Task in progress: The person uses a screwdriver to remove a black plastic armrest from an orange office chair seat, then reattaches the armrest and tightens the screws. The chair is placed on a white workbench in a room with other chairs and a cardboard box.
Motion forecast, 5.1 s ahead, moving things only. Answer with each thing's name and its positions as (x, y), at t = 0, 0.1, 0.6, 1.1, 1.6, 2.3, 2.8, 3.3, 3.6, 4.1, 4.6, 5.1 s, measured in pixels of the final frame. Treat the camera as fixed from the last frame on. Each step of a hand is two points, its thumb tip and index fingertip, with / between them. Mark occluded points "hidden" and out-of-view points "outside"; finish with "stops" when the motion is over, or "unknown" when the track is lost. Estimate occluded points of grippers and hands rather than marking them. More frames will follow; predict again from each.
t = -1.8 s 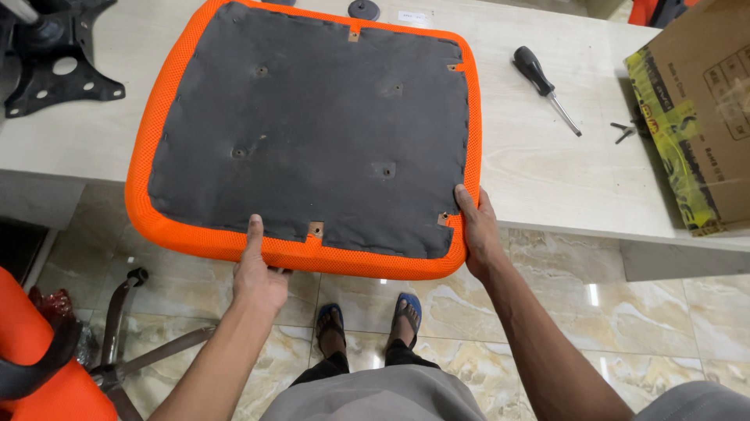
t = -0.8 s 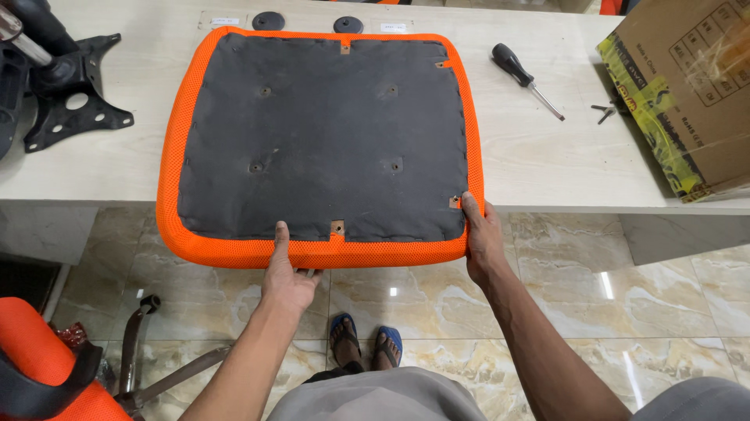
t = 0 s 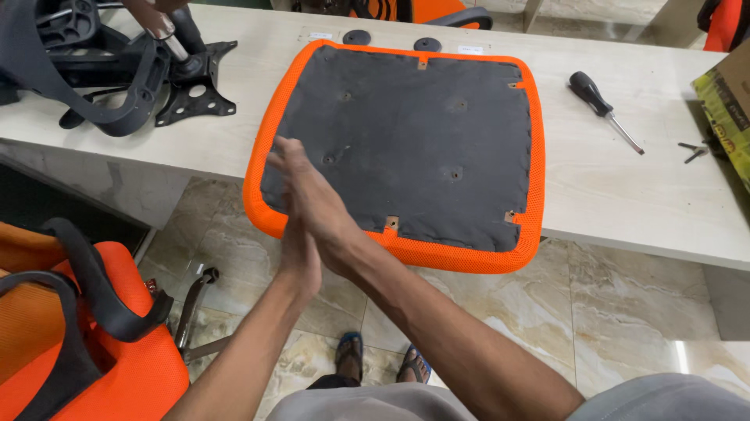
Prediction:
black plastic armrest: (82, 76) (82, 76) (82, 76) (82, 76) outside outside outside (228, 268) (338, 269) (465, 238) (495, 208) (484, 197)
left hand: (297, 192)/(305, 178) (246, 184)/(273, 171) (110, 155)/(151, 156) (50, 200)/(79, 198) (8, 188)/(43, 188) outside/(48, 211) (109, 199)/(127, 204) (231, 209)/(263, 212) (310, 228)/(348, 232) (447, 228)/(458, 240) (402, 280)/(380, 234) (407, 276)/(396, 229)
right hand: (302, 153)/(294, 155) (228, 178)/(219, 149) (194, 145)/(206, 149) (133, 100)/(150, 114) (133, 97)/(142, 101) (193, 161)/(198, 151) (241, 219)/(249, 209) (362, 279)/(362, 263) (443, 275)/(457, 246) (562, 250)/(582, 240) (557, 218)/(570, 203) (557, 225)/(561, 199)

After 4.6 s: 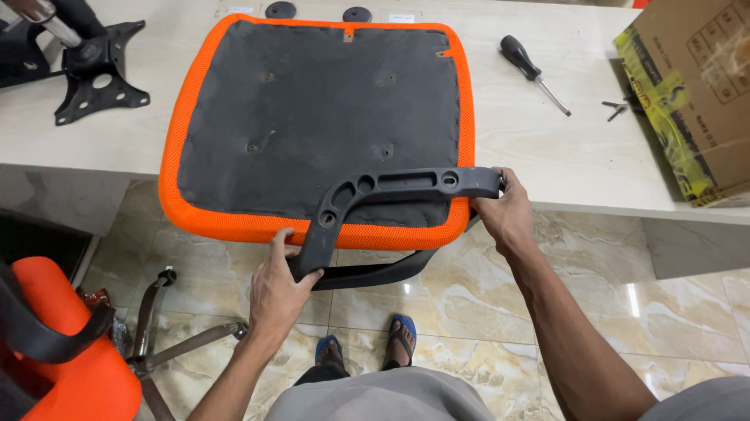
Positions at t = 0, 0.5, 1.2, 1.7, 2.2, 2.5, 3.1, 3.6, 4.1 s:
black plastic armrest: (375, 196) (372, 187) (368, 188) (363, 186) (355, 183) (352, 181) (361, 174) (360, 171) (360, 178)
left hand: (320, 274)/(292, 229) (325, 269)/(309, 222) (322, 268)/(309, 217) (317, 264)/(304, 220) (318, 259)/(307, 212) (318, 258)/(306, 209) (317, 261)/(307, 212) (316, 265)/(307, 213) (330, 264)/(310, 202)
right hand: (470, 195)/(484, 179) (471, 202)/(477, 175) (468, 199)/(474, 179) (468, 196)/(478, 178) (468, 195)/(486, 177) (468, 193)/(486, 173) (465, 195)/(475, 174) (467, 196)/(477, 177) (436, 205)/(459, 171)

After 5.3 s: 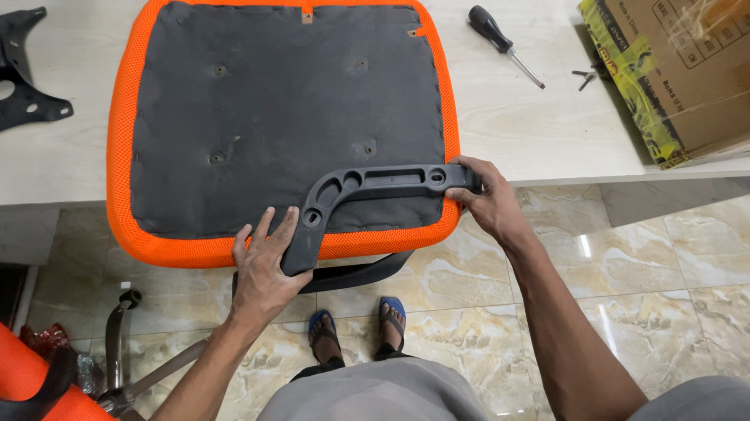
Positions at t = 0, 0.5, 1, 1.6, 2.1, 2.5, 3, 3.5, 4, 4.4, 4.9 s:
left hand: (313, 275)/(294, 212) (309, 277)/(290, 211) (310, 279)/(290, 210) (309, 277)/(290, 207) (315, 273)/(289, 206) (317, 274)/(291, 203) (320, 274)/(293, 202) (345, 264)/(312, 191) (413, 217)/(410, 212) (512, 160)/(509, 152) (551, 150)/(546, 145)
right hand: (445, 191)/(452, 163) (440, 195)/(448, 165) (438, 194)/(445, 164) (440, 192)/(448, 160) (444, 194)/(453, 157) (443, 197)/(456, 153) (441, 199)/(457, 155) (446, 200)/(459, 153) (473, 191)/(480, 156) (550, 169)/(555, 151) (586, 128)/(587, 119)

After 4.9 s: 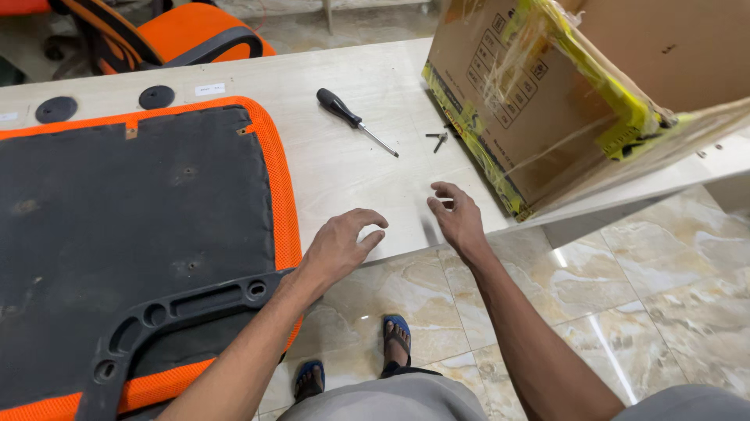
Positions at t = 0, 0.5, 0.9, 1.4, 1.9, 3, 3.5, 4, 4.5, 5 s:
small black screw: (439, 144) (439, 144) (447, 166) (392, 206) (284, 234) (264, 276) (250, 286) (247, 288) hidden hidden
left hand: (381, 238)/(383, 229) (406, 246)/(394, 229) (407, 245)/(397, 229) (391, 226)/(383, 212) (291, 247)/(272, 230) (231, 287)/(231, 282) stops
right hand: (432, 201)/(437, 189) (437, 159)/(456, 137) (438, 169)/(446, 165) (400, 193)/(406, 197) (289, 228)/(301, 224) (265, 276)/(265, 265) (245, 294)/(252, 282) (242, 295)/(249, 286) (239, 293)/(263, 298) (225, 300)/(250, 297)

